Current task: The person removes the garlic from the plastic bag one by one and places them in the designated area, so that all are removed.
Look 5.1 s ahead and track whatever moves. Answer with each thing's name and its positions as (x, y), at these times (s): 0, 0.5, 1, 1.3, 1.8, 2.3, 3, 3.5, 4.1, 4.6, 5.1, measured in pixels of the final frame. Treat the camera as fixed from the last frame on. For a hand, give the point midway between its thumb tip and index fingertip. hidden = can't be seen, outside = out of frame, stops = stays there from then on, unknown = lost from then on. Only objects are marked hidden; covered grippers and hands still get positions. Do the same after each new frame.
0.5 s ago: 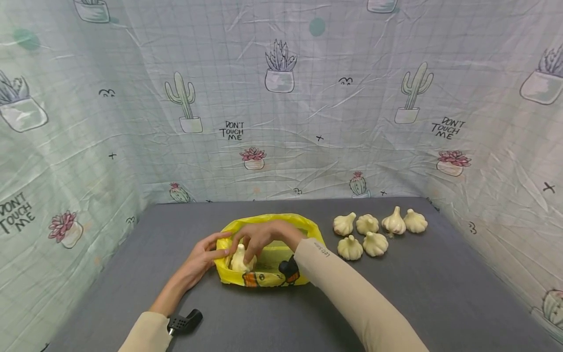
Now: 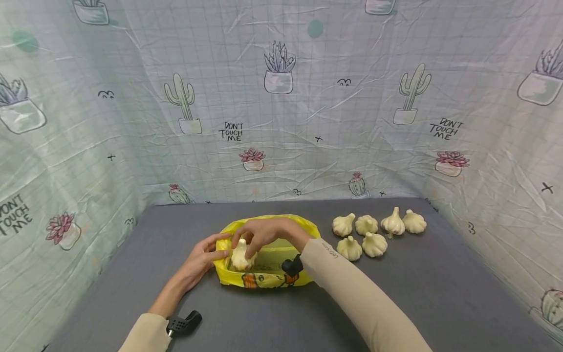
white garlic bulb: (242, 256) (245, 251) (252, 245) (258, 243) (274, 241) (292, 242) (309, 244) (323, 236) (342, 226) (356, 221) (374, 220)
right hand: (236, 255) (239, 250) (245, 244) (252, 243) (267, 240) (284, 243) (301, 243) (317, 235) (339, 225) (354, 219) (372, 216)

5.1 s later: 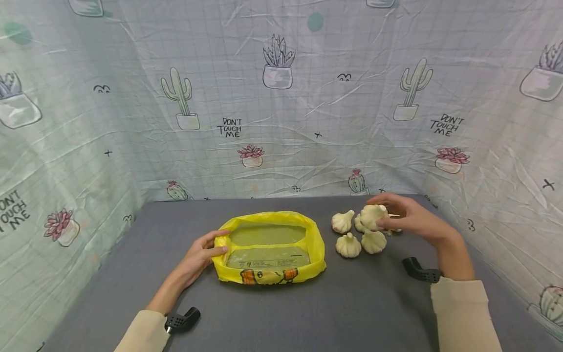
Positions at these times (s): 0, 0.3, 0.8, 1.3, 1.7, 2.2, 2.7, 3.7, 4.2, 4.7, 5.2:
white garlic bulb: (374, 217) (382, 219) (395, 223) (404, 231) (407, 239) (405, 244) stops
right hand: (372, 213) (380, 214) (394, 219) (403, 228) (406, 236) (404, 240) (403, 238) (406, 233) (408, 219) (387, 212) (369, 215)

